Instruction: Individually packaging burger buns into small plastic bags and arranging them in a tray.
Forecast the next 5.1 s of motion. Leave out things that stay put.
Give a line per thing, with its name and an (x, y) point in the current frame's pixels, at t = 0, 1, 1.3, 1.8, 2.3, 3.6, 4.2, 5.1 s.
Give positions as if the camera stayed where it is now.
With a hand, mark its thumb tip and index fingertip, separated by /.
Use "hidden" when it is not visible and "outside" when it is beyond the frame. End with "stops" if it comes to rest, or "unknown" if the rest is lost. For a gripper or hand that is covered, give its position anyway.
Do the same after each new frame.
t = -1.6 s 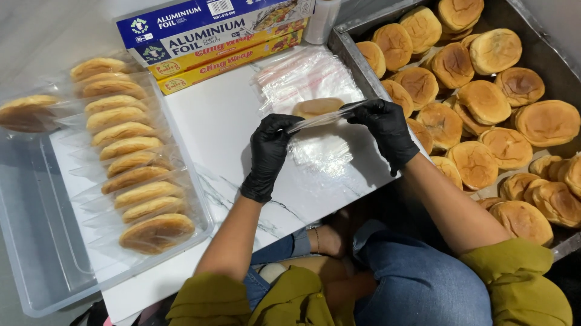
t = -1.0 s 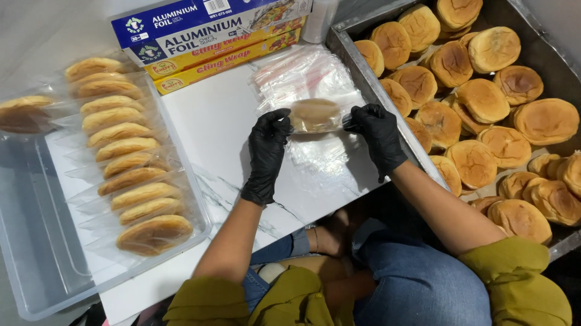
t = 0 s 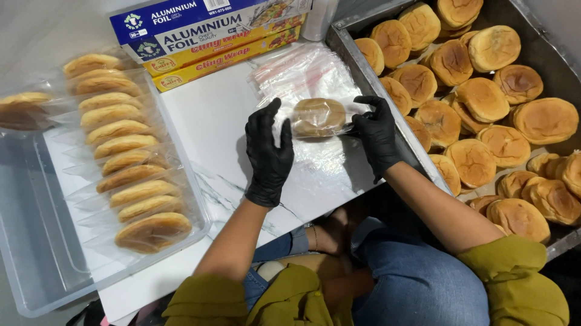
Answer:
burger bun in clear plastic bag: (319, 118) (318, 125) (319, 133) (317, 134) (321, 137) (326, 129) (312, 128) (307, 127)
left hand: (290, 118)/(279, 102) (307, 129)/(308, 114) (311, 132)/(299, 104) (303, 124)/(293, 108) (310, 126)/(301, 115) (302, 126)/(300, 121) (313, 127)/(305, 119) (304, 129)/(297, 119)
right hand: (352, 115)/(357, 98) (355, 104)/(362, 74) (347, 106)/(354, 66) (377, 90)/(365, 71) (328, 129)/(325, 111) (333, 115)/(333, 102) (340, 115)/(341, 111) (356, 112)/(354, 101)

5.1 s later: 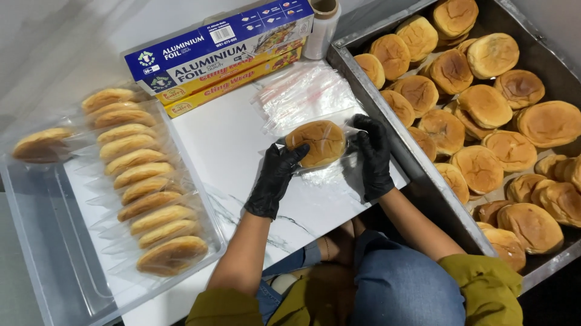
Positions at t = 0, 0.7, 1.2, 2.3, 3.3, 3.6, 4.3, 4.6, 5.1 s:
burger bun in clear plastic bag: (315, 144) (318, 148) (311, 143) (318, 141) (326, 138) (323, 141) (317, 144) (311, 144) (324, 153)
left hand: (312, 146)/(305, 136) (317, 144)/(308, 140) (311, 137)/(301, 137) (315, 134)/(306, 128) (296, 133)/(293, 138) (285, 128)/(278, 120) (308, 140)/(301, 130) (301, 137)/(293, 129) (316, 147)/(308, 137)
right hand: (362, 127)/(359, 117) (352, 128)/(357, 127) (360, 132)/(356, 137) (332, 154)/(330, 133) (338, 140)/(329, 135) (338, 145)/(329, 136) (341, 149)/(336, 137) (340, 144)/(336, 128) (338, 158)/(345, 132)

